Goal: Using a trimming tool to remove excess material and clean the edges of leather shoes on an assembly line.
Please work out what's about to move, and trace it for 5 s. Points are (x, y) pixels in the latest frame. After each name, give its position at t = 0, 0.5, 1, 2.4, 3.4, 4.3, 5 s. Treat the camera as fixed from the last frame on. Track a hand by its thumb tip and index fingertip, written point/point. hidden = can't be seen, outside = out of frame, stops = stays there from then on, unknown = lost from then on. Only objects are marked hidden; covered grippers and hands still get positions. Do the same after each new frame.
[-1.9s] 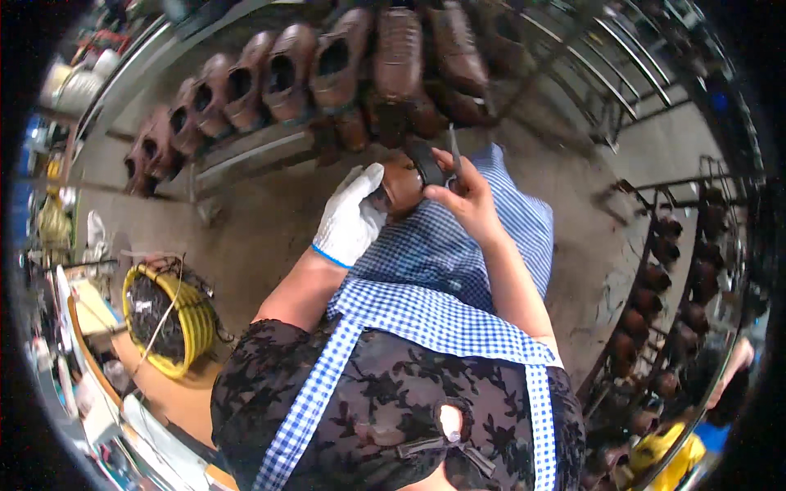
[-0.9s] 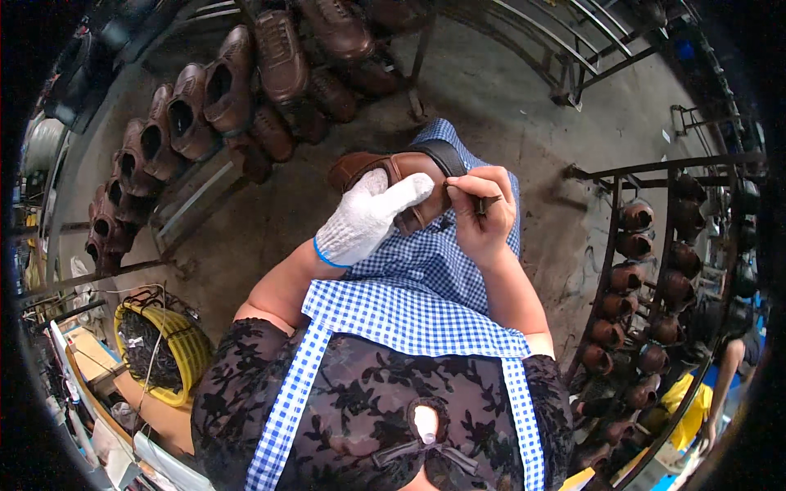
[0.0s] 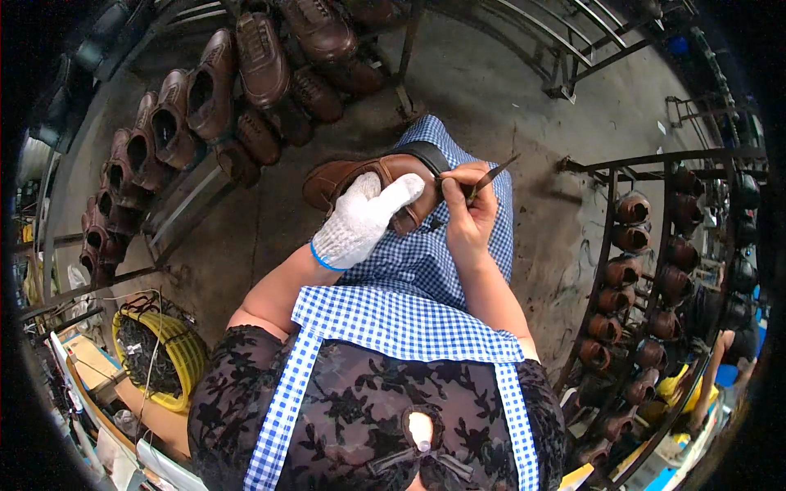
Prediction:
brown leather shoe with black sole: (378, 180) (374, 179) (384, 166) (323, 136) (346, 143) (386, 137) (361, 129)
left hand: (414, 183)/(418, 175) (410, 178)/(416, 172) (414, 175)/(419, 166) (386, 164)/(373, 129) (417, 175)/(413, 146) (423, 166)/(425, 155) (411, 150)/(406, 140)
right hand: (443, 183)/(444, 179) (451, 176)/(450, 174) (470, 172)/(466, 170) (411, 194)/(411, 152) (436, 149)/(449, 147) (474, 192)/(480, 169) (438, 203)/(439, 165)

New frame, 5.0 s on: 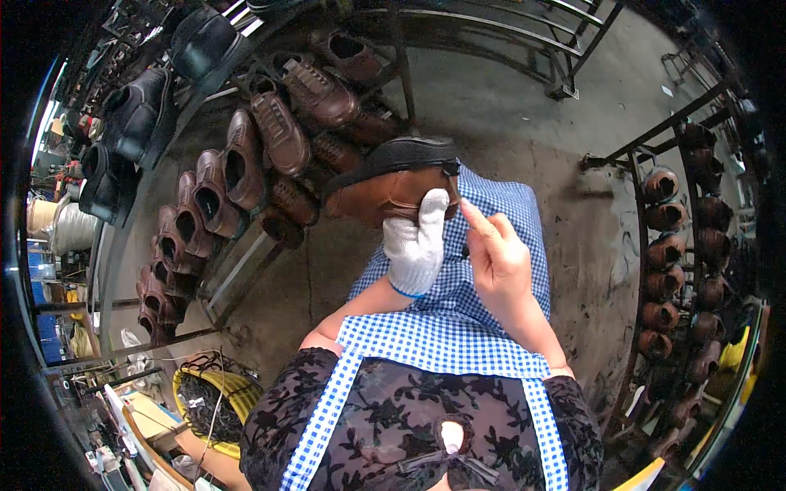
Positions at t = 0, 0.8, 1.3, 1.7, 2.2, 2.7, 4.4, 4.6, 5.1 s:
brown leather shoe with black sole: (391, 184) (392, 189) (421, 201) (437, 186) (453, 213) (413, 251) (451, 198) (439, 171) (439, 252)
slim metal trimming knife: hidden hidden (514, 174) (513, 184) (513, 196) (512, 207) (525, 166) (506, 173) (485, 211)
left hand: (437, 196)/(432, 187) (437, 213)/(431, 191) (472, 236)/(472, 210) (474, 305)/(487, 274) (434, 181)/(409, 136) (443, 215)/(435, 169) (413, 225)/(397, 184) (426, 221)/(423, 193) (431, 240)/(436, 237)
right hand: (469, 238)/(462, 205) (461, 232)/(454, 199) (499, 197)/(494, 180) (506, 243)/(484, 223) (501, 240)/(485, 234) (501, 226)/(494, 221) (489, 216)/(497, 165) (468, 216)/(488, 143) (486, 242)/(491, 224)

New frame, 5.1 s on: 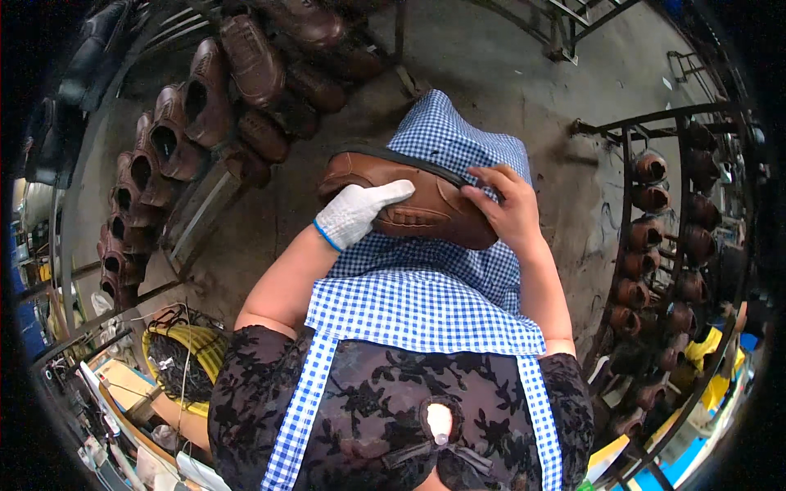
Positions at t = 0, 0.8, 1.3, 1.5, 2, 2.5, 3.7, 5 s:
slim metal trimming knife: (472, 161) (436, 205) (427, 199) (443, 190) (433, 198) (439, 193) (470, 184) hidden
left hand: (407, 186)/(412, 182) (426, 202)/(441, 191) (422, 217)/(436, 209) (434, 214)/(446, 201) (429, 219)/(445, 209) (434, 214)/(448, 202) (444, 205)/(438, 197) (420, 197)/(423, 186)
right hand: (467, 193)/(473, 174) (461, 195)/(458, 184) (454, 198)/(460, 181) (461, 192)/(466, 177) (457, 204)/(462, 188) (460, 200)/(465, 182) (465, 191)/(468, 180) (469, 241)/(484, 201)

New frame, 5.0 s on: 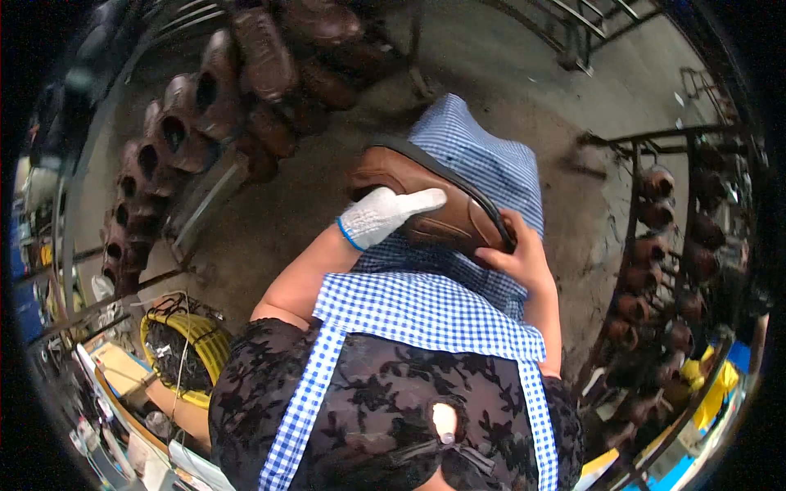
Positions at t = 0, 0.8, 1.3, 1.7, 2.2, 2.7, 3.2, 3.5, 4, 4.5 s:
brown leather shoe with black sole: (432, 199) (279, 209) (247, 187) (213, 218) (213, 218) (213, 218) (213, 218) hidden hidden hidden
slim metal trimming knife: hidden (398, 183) (494, 173) (539, 63) (489, 47) (412, 34) (307, 35) (356, 116) hidden hidden
wheeled metal rack of shoes: (200, 141) (200, 141) (200, 141) (200, 141) (221, 144) (230, 118) (188, 181) (179, 190) (157, 271) (152, 364)
left hand: (439, 201)/(442, 192) (332, 212)/(328, 209) (268, 202)/(260, 210) (266, 176)/(277, 165) (276, 149)/(277, 126) (240, 162)/(242, 142) (313, 166)/(269, 173) (213, 171)/(199, 186) (162, 326)/(169, 337) (236, 313)/(239, 310)
right hand: (480, 251)/(498, 213) (393, 208)/(397, 178) (475, 179)/(467, 178) (542, 24)/(524, 27) outside outside (309, 75)/(297, 53) (369, 138)/(353, 122) (540, 96)/(531, 95) (577, 112)/(565, 109)

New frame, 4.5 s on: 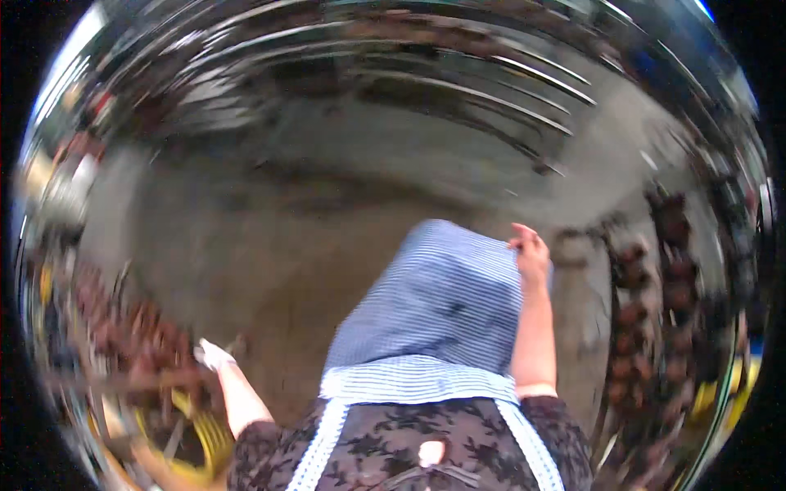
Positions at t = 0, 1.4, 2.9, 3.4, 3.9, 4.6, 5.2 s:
brown leather shoe with untrimmed sole: (527, 362) (527, 362) (660, 301) (649, 375) (629, 367) (622, 361) (623, 356)
long flat metal strip: hidden hidden hidden outside (671, 395) outside outside
left hand: (197, 342)/(202, 342) (667, 259)/(669, 250) (694, 294)/(687, 308) (699, 361)/(694, 371) (687, 356)/(684, 362) (662, 374)/(658, 383) (657, 365)/(653, 372)
right hand: (525, 229)/(514, 225) (645, 315)/(645, 316) outside outside (668, 424)/(668, 421) outside outside

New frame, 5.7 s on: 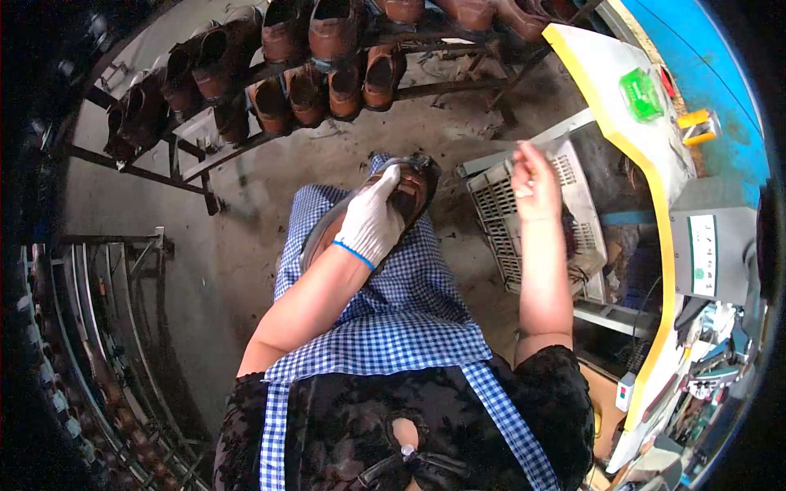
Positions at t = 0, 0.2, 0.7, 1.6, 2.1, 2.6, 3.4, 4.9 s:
slim metal trimming knife: hidden (541, 147) (511, 159) (439, 188) (432, 187) (427, 181) (422, 170) (390, 162)
brown leather shoe with untrimmed sole: (391, 209) (391, 206) (385, 198) (379, 229) (371, 231) (367, 234) (363, 232) (316, 208)
long flat metal strip: (535, 135) (458, 159) (671, 113) hidden hidden hidden hidden hidden
left hand: (391, 170)/(401, 166) (394, 166)/(408, 162) (383, 167)/(398, 162) (377, 194)/(398, 188) (376, 199)/(394, 190) (385, 205)/(391, 195) (384, 203)/(389, 192) (322, 194)/(330, 179)
right hand: (530, 146)/(524, 148) (505, 153)/(500, 154) (686, 142)/(685, 139) (424, 203)/(421, 184) (410, 196)/(418, 180) (413, 182)/(421, 179) (410, 176)/(422, 174) (398, 194)/(398, 162)

